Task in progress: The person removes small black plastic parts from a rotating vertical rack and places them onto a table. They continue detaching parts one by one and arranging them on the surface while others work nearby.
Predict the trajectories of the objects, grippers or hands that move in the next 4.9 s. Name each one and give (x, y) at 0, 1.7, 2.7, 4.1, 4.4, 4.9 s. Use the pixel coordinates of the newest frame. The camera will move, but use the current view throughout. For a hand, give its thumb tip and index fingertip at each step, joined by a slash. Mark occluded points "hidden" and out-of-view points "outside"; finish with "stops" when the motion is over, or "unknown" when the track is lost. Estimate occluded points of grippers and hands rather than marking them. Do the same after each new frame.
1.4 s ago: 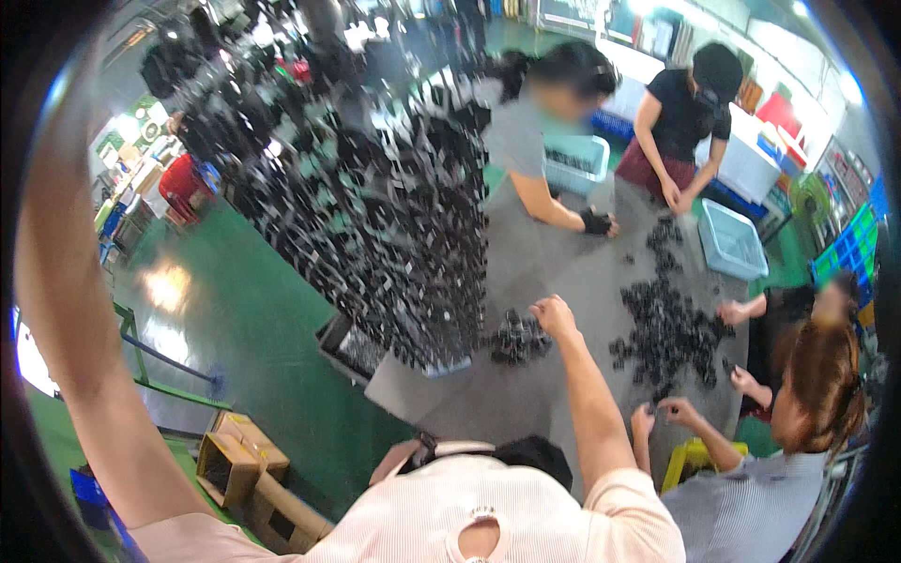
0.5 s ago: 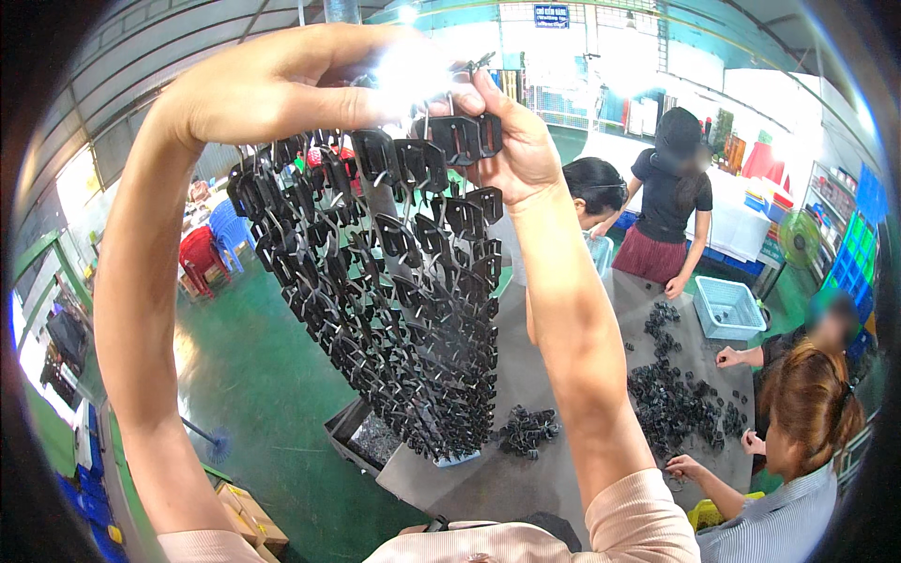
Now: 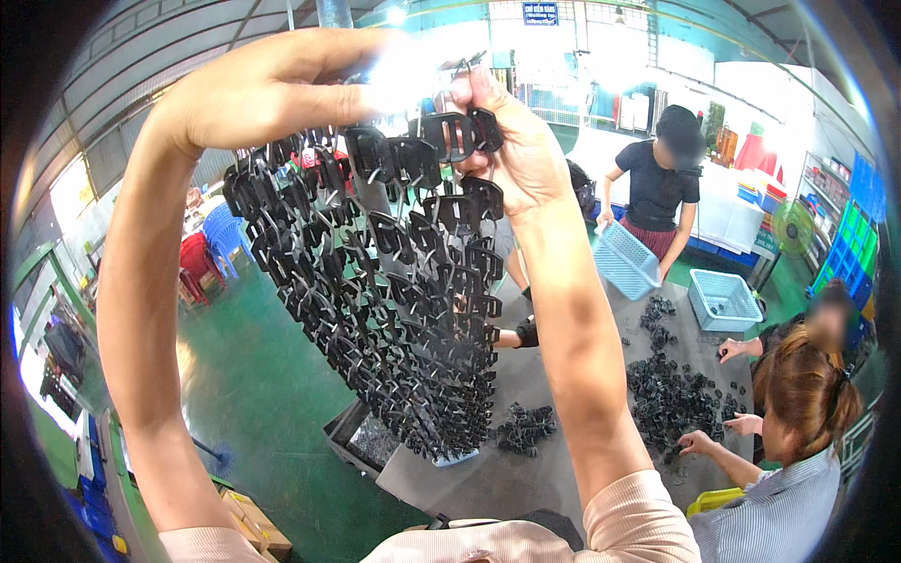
rotating vertical rack of black buckles: (387, 274) hidden (359, 271) (351, 280) (352, 282) (353, 298)
chain of black buckles: (489, 270) (524, 421) hidden hidden hidden hidden
chain of black buckles: hidden hidden (467, 265) (478, 262) (473, 265) (508, 339)
right hand: (485, 72)/(457, 88) (533, 373)/(537, 369) (461, 73)/(449, 110) (479, 55)/(465, 87) (488, 54)/(467, 80) (533, 107)/(521, 127)

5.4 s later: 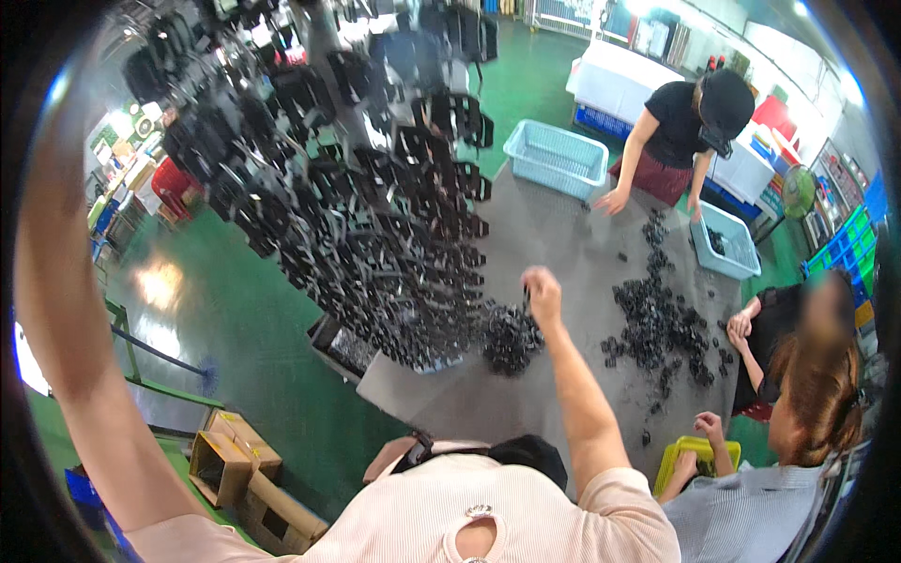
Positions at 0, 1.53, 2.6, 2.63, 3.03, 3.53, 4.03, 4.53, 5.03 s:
rotating vertical rack of black buckles: (352, 183) (352, 116) (336, 132) (338, 132) (332, 120) (338, 129) (332, 142) (320, 146) (325, 145)
chain of black buckles: hidden hidden hidden hidden (506, 123) (530, 134) (564, 230) hidden hidden
right hand: (531, 277)/(527, 279) outside (568, 136)/(567, 115) (575, 111)/(568, 87) outside outside (600, 134)/(591, 138) (559, 136)/(561, 110) outside

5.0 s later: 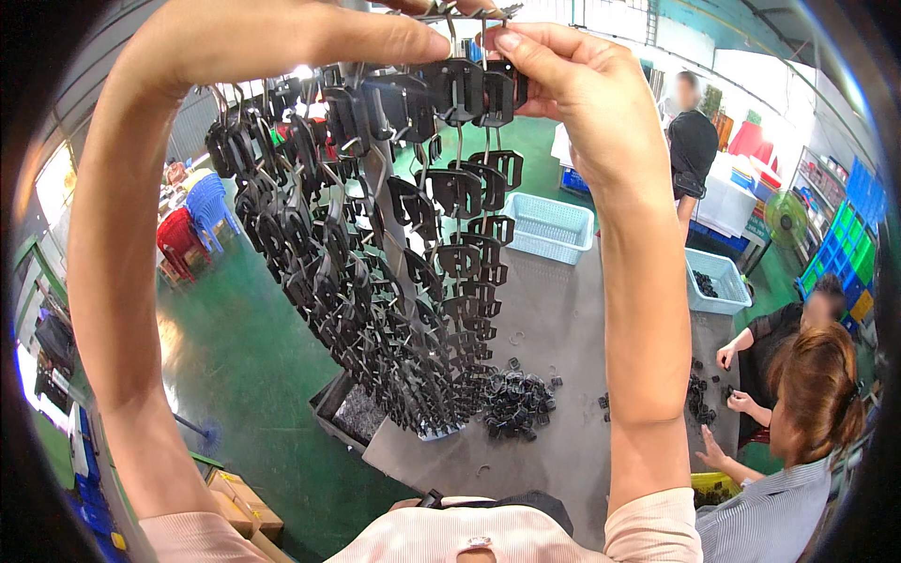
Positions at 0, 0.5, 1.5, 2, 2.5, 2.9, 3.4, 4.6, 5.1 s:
rotating vertical rack of black buckles: (374, 239) (388, 243) (406, 252) (397, 265) (388, 276) (387, 228) (385, 241) (388, 246) (378, 262)
chain of black buckles: (500, 232) (509, 234) (523, 242) (517, 326) (518, 386) hidden hidden hidden hidden
chain of black buckles: hidden hidden hidden hidden hidden (497, 228) (509, 234) (526, 394) hidden
left hand: (459, 55)/(499, 22) (495, 64)/(529, 19) (504, 77)/(549, 19) unknown
right hand: (499, 33)/(482, 38) (529, 39)/(508, 45) (561, 22)/(532, 44) (581, 85)/(561, 103) (525, 356)/(524, 356) (557, 97)/(501, 87) (508, 31)/(462, 48) (536, 359)/(538, 360) (556, 71)/(495, 62)

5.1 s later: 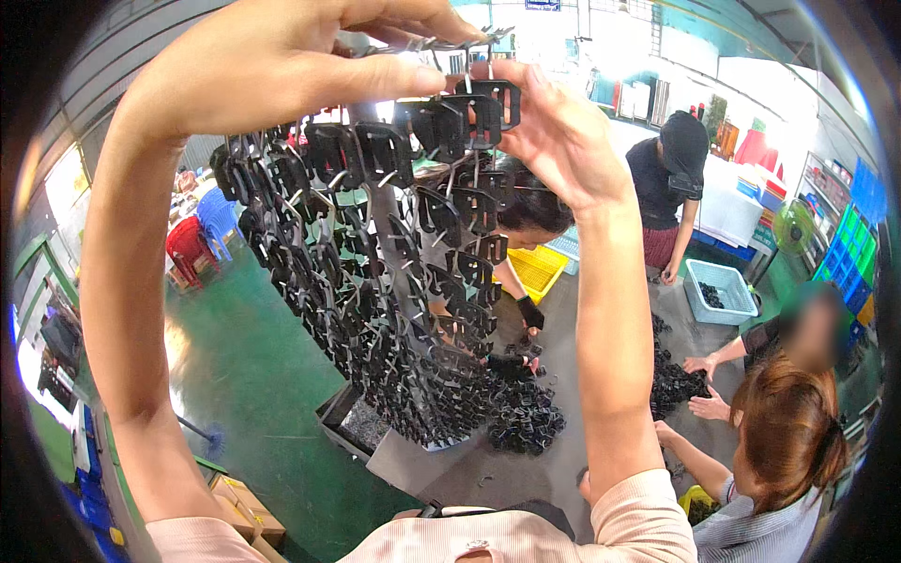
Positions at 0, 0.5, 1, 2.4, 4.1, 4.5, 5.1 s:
rotating vertical rack of black buckles: (380, 265) (368, 260) (374, 260) (371, 254) hidden (372, 247) (348, 267)
chain of black buckles: (491, 251) (492, 247) (529, 254) hidden hidden hidden hidden
chain of black buckles: hidden hidden hidden (497, 251) (529, 407) hidden hidden
left hand: (446, 97)/(469, 48) (449, 108)/(488, 42) (476, 85)/(491, 43) (458, 105)/(514, 44) unknown
right hand: (548, 84)/(491, 77) (524, 43)/(490, 76) (563, 68)/(544, 93) (522, 54)/(476, 55) (542, 371)/(541, 371) (537, 85)/(486, 85) (520, 52)/(489, 73)

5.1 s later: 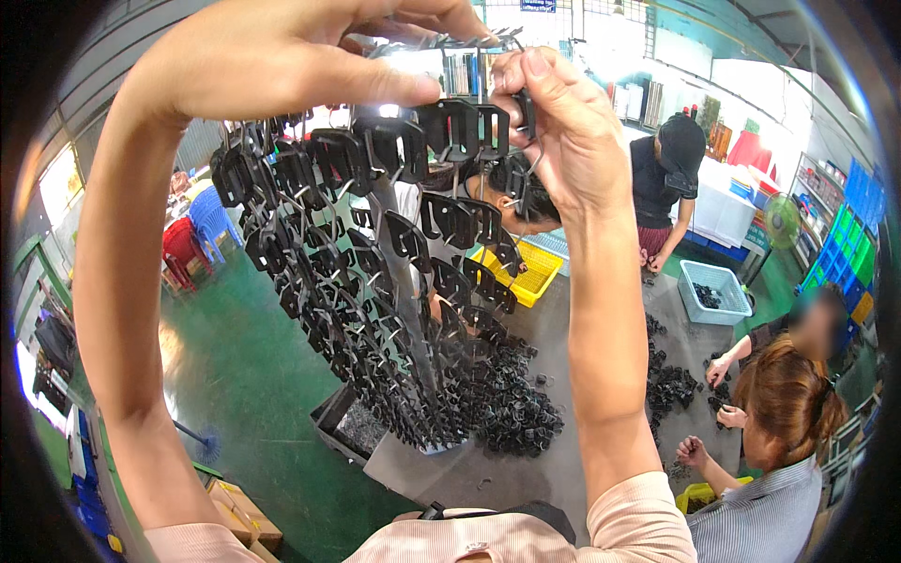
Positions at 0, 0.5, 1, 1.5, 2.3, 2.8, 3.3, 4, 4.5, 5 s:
rotating vertical rack of black buckles: (369, 267) (385, 256) (392, 245) (391, 241) (411, 248) (395, 252) (395, 260) (387, 248) (385, 262) (384, 267)
chain of black buckles: (508, 253) (567, 311) hidden hidden hidden hidden hidden hidden hidden hidden
chain of black buckles: hidden hidden hidden (496, 247) (518, 251) (542, 287) (523, 411) hidden hidden hidden
chain of black buckles: hidden hidden hidden hidden hidden hidden hidden (495, 245) (511, 245) (566, 297)
left hand: (463, 122)/(522, 55) (490, 83)/(482, 53) (507, 103)/(480, 26) (448, 111)/(498, 50) (487, 125)/(521, 56) (500, 112)/(509, 47) (521, 139)/(490, 32) (463, 126)/(493, 43) (465, 137)/(506, 47) (500, 105)/(480, 46)
right hand: (538, 57)/(506, 77) (618, 186)/(610, 198) (554, 310)/(556, 298) (526, 69)/(474, 76) (555, 65)/(529, 85) (592, 113)/(574, 125) (535, 385)/(539, 384) (525, 62)/(467, 63) (535, 52)/(509, 86) (613, 164)/(602, 182)

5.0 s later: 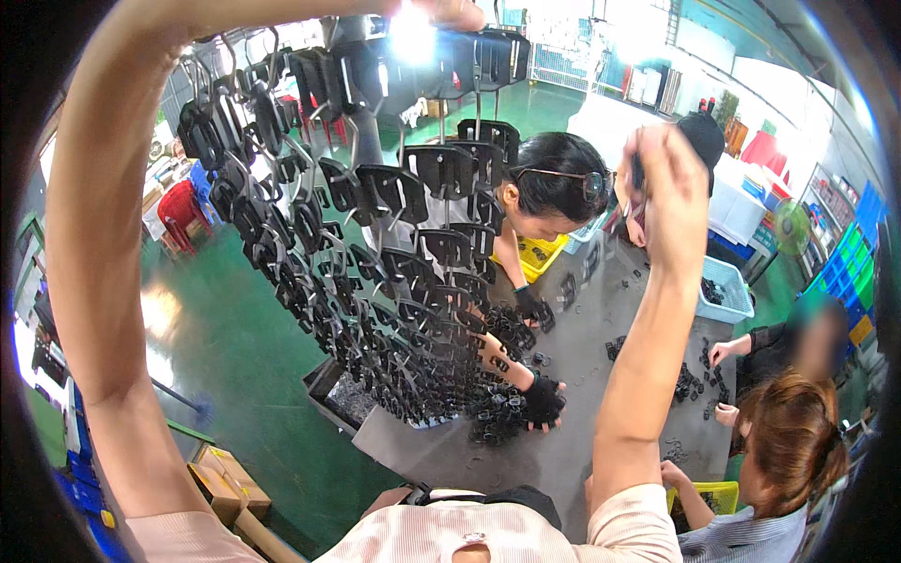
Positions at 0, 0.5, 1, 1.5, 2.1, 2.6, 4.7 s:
rotating vertical rack of black buckles: (366, 232) (360, 229) (359, 206) (335, 237) (354, 254) (344, 270) (360, 278)
chain of black buckles: (577, 279) (518, 384) hidden hidden hidden hidden hidden
chain of black buckles: hidden hidden (495, 219) (507, 223) (560, 338) hidden hidden
left hand: (522, 37)/outside (536, 27)/outside (513, 48)/outside (487, 25)/outside (574, 76)/outside (424, 63)/outside (446, 42)/outside
right hand: (640, 137)/(626, 155) (539, 333)/(541, 328) (537, 10)/(471, 8) (549, 2)/(511, 29) (607, 243)/(602, 260) (550, 249)/(543, 233) (538, 274)/(535, 263)

